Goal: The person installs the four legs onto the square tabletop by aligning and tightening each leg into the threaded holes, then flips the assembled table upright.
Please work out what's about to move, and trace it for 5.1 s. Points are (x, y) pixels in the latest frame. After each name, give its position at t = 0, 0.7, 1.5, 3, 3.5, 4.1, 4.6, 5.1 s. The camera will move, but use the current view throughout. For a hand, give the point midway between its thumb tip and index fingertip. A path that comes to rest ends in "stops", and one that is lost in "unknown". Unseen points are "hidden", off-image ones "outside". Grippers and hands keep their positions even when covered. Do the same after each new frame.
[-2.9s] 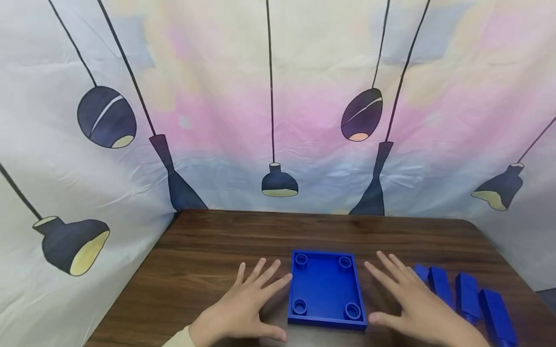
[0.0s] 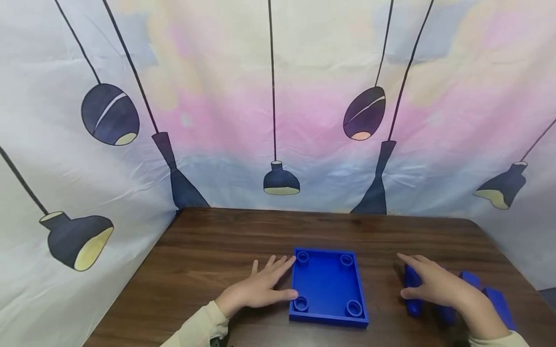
blue square table leg with threaded tip: (413, 286) (413, 286) (413, 286) (408, 299) (406, 300) (407, 300) (408, 299) (396, 287)
right hand: (392, 276) (392, 275) (392, 277) (386, 280) (385, 276) (385, 276) (388, 279) (380, 264)

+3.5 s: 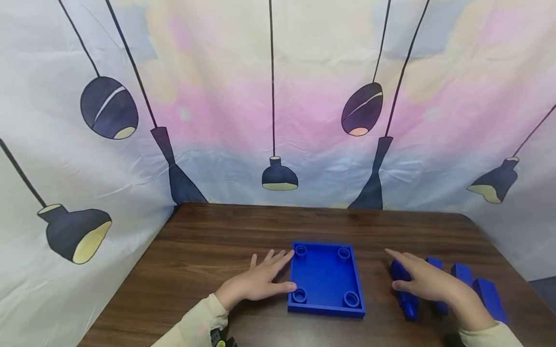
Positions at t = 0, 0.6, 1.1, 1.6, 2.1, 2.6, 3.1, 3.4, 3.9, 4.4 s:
blue square table leg with threaded tip: (403, 288) (403, 288) (405, 290) (395, 276) (379, 263) (362, 245) (343, 235) (337, 231) (326, 226) (318, 229)
right hand: (382, 269) (382, 269) (385, 272) (377, 257) (364, 246) (351, 232) (333, 222) (328, 219) (319, 216) (312, 222)

